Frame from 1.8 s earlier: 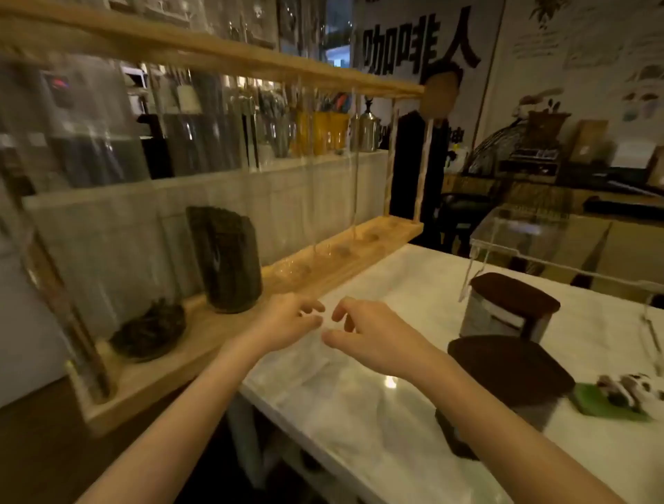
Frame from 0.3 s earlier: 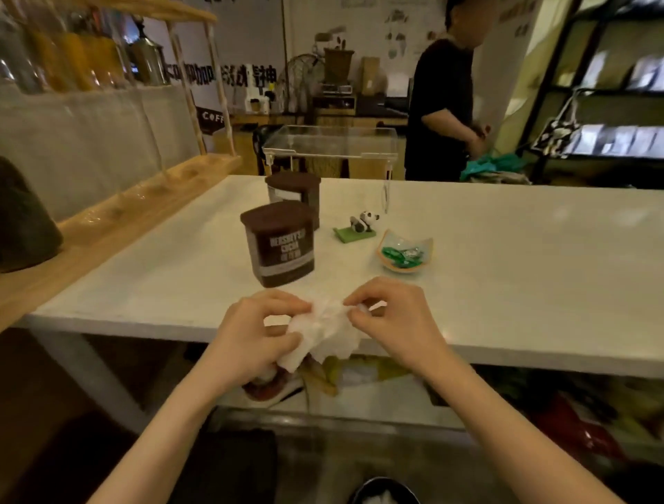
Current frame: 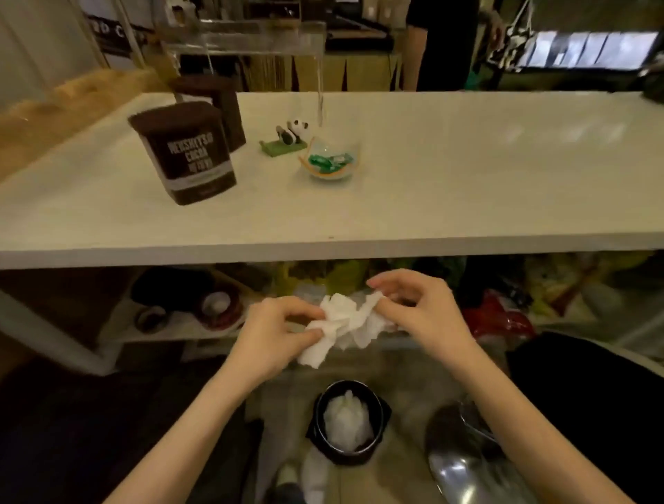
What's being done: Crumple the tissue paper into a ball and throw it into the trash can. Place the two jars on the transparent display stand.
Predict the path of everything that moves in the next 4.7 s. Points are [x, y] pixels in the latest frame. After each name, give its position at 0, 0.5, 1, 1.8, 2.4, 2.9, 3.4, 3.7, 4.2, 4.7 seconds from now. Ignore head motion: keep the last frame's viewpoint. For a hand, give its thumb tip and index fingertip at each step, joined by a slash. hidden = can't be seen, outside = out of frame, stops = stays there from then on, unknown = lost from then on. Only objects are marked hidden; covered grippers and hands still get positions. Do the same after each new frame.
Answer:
white tissue paper: [343, 323] [377, 395] [349, 412] [352, 410] [352, 410] hidden hidden hidden hidden hidden
brown Hershey's cocoa jar: [187, 152] [187, 152] [187, 152] [187, 152] [187, 152] [195, 143] [201, 163] [194, 137] outside outside
left hand: [323, 330]/[329, 314] [338, 404]/[342, 402] [337, 421]/[339, 422] [347, 396]/[345, 394] [341, 258]/[346, 240] [203, 128]/[174, 62] [188, 178]/[178, 141] [178, 151]/[173, 119] outside outside
right hand: [372, 300]/[364, 291] [393, 405]/[389, 410] [359, 424]/[358, 421] [369, 393]/[366, 385] [342, 260]/[336, 247] [239, 141]/[242, 125] [210, 161]/[198, 128] [206, 132]/[196, 106] outside outside

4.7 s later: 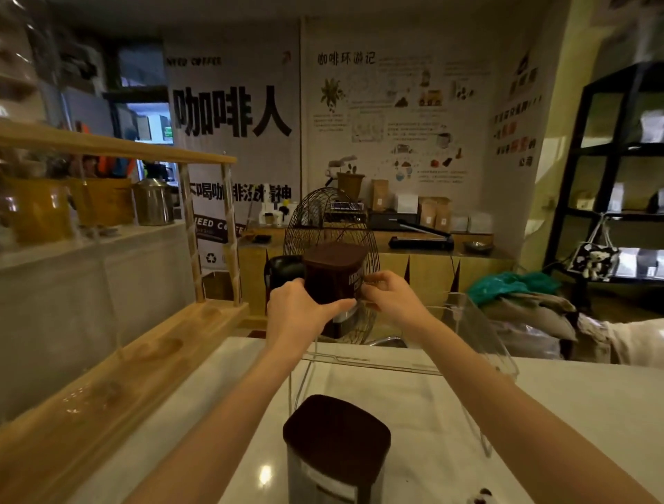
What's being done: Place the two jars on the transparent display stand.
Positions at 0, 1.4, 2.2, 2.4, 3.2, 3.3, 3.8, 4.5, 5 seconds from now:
brown Hershey's cocoa jar: [334, 285] [327, 275] stops
brown Hershey's cocoa jar: [336, 457] [336, 457] [336, 457] [336, 457] [339, 483] [341, 488] [351, 359] [378, 303] [368, 290]
left hand: [355, 296]/[321, 290] [337, 289]/[312, 274] [322, 316]/[309, 285] [303, 369]/[292, 345] outside/[310, 416] outside/[312, 410] [359, 370]/[347, 304] [372, 298]/[371, 271] [360, 278]/[345, 266]
right hand: [362, 285]/[364, 278] [336, 326]/[328, 325] [362, 349]/[351, 339] [382, 388]/[369, 383] outside/[363, 487] outside/[368, 495] [370, 378]/[360, 329] [380, 312]/[386, 288] [373, 299]/[387, 291]

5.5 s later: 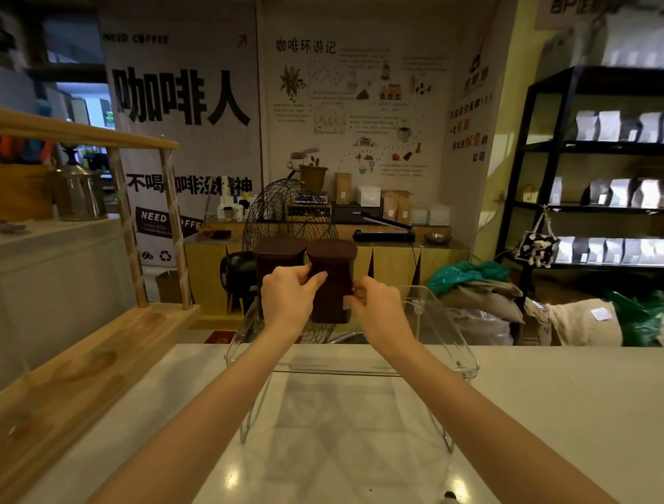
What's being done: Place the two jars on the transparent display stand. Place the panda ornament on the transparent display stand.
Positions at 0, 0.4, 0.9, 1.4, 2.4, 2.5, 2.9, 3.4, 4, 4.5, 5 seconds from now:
panda ornament on green base: [449, 499] [449, 499] [449, 499] [449, 499] [436, 401] [435, 358] [427, 287] [414, 292] [417, 293] stops
left hand: [322, 267]/[309, 262] [324, 266]/[306, 257] [345, 293]/[315, 260] outside/[419, 446] [416, 434]/[413, 386] [416, 383]/[412, 343] [404, 292]/[405, 282] [392, 302]/[393, 295] [397, 300]/[389, 303] [414, 314]/[405, 293] [512, 422]/[495, 376]
right hand: [345, 294]/[348, 287] [342, 305]/[344, 291] [379, 370]/[374, 326] outside/[425, 456] [464, 426]/[443, 376] [462, 376]/[444, 332] [435, 282]/[432, 260] [422, 288]/[420, 268] [422, 290]/[422, 270] [456, 316]/[450, 296] [546, 476]/[514, 418]

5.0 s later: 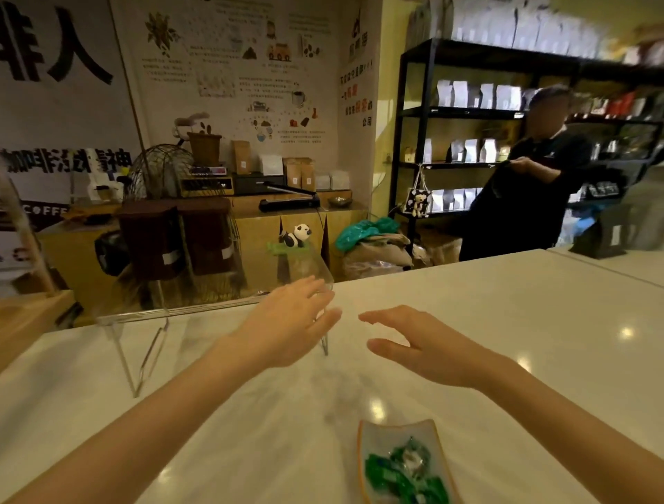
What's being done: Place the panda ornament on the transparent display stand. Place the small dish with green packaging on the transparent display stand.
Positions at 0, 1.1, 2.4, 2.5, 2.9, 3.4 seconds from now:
small dish with green packets: [405, 468] [405, 470] [293, 254] stops
left hand: [343, 308]/[340, 284] [370, 492]/[391, 463] [285, 261]/[286, 258] [284, 260]/[283, 256] [280, 253]/[280, 253] [279, 245]/[274, 251]
right hand: [363, 337]/[351, 309] [446, 465]/[420, 404] [322, 247]/[307, 244] [321, 246]/[306, 243] [310, 233]/[305, 241] [318, 258]/[314, 239]

